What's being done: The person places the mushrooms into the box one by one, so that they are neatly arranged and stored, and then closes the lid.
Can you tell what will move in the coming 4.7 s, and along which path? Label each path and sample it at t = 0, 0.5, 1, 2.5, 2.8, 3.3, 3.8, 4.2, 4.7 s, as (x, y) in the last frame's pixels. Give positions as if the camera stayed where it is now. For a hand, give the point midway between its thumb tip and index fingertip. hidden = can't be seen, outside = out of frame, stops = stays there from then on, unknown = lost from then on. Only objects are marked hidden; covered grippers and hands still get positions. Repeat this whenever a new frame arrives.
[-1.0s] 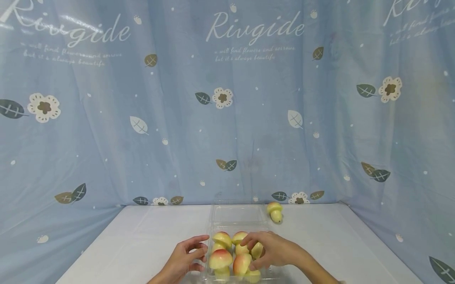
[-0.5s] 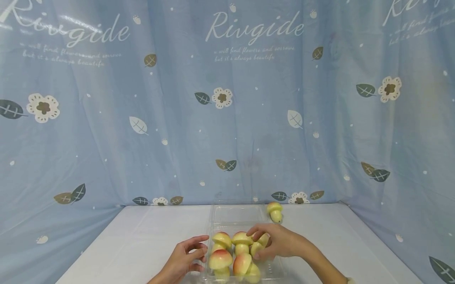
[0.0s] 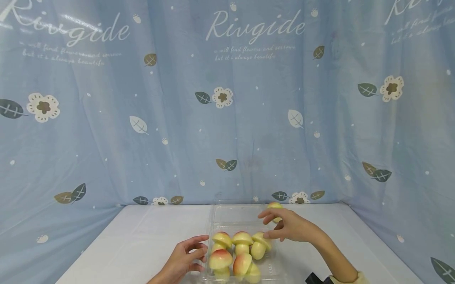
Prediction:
yellow mushroom with red-tipped cap: (275, 211) (275, 211) (275, 211) (277, 213) (278, 215) (279, 217) (283, 222) stops
right hand: (260, 228) (269, 215) (276, 214) (273, 212) (275, 213) (275, 215) (278, 220) (280, 221) (277, 219)

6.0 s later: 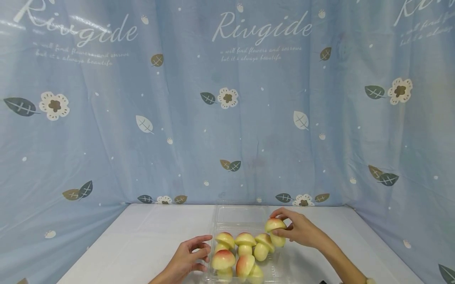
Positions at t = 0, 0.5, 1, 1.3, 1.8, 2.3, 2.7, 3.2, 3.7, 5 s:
yellow mushroom with red-tipped cap: (277, 231) (274, 240) (273, 249) (272, 254) (271, 263) (270, 267) (268, 260) stops
right hand: (271, 228) (269, 237) (267, 245) (266, 250) (267, 256) (270, 259) (271, 255) (274, 233) (274, 217) (270, 211)

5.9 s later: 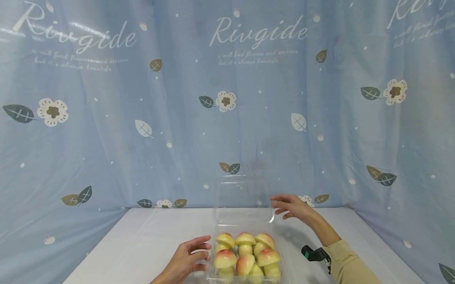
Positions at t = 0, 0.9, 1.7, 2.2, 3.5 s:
left hand: (208, 246) (203, 243) (199, 234) (197, 230) (203, 241)
right hand: (272, 202) (273, 200) (277, 213) (278, 223) (277, 233)

